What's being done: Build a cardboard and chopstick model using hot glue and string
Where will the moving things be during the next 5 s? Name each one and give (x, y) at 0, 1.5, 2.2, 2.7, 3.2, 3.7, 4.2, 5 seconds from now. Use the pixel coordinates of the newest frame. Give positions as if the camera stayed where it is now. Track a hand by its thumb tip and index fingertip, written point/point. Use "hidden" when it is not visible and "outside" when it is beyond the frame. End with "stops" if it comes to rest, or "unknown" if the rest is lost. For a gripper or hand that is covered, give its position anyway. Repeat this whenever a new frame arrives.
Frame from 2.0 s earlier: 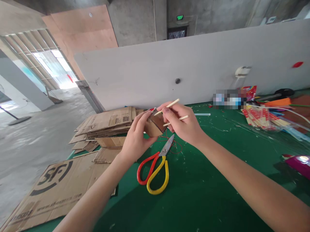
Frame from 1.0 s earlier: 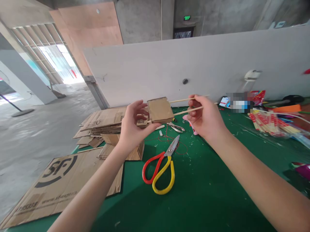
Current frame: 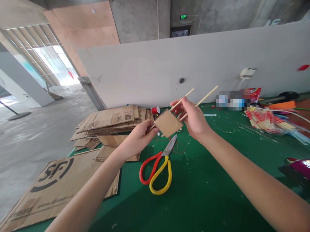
small cardboard box: (168, 124) (174, 108) (183, 108) (165, 131) (151, 129) (148, 124) (140, 115) (146, 120)
red and yellow scissors: (159, 166) (159, 166) (159, 166) (159, 166) (159, 166) (159, 166) (159, 169) (213, 102)
wooden chopstick: (194, 107) (171, 150) (160, 137) (157, 147) stops
wooden chopstick: (176, 104) (171, 108) (164, 130) (165, 129) (166, 126) stops
left hand: (160, 128)/(155, 133) (165, 125)/(174, 132) (154, 138)/(158, 134) (163, 134)/(157, 121) (142, 136)/(149, 118) (141, 133)/(145, 118) (143, 124)/(130, 107) (148, 130)/(140, 114)
right hand: (180, 96)/(172, 106) (183, 99)/(173, 108) (186, 100)/(176, 105) unknown

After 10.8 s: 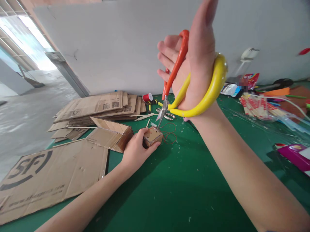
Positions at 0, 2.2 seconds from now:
right hand: (182, 14)/(172, 45) (182, 29)/(177, 63)

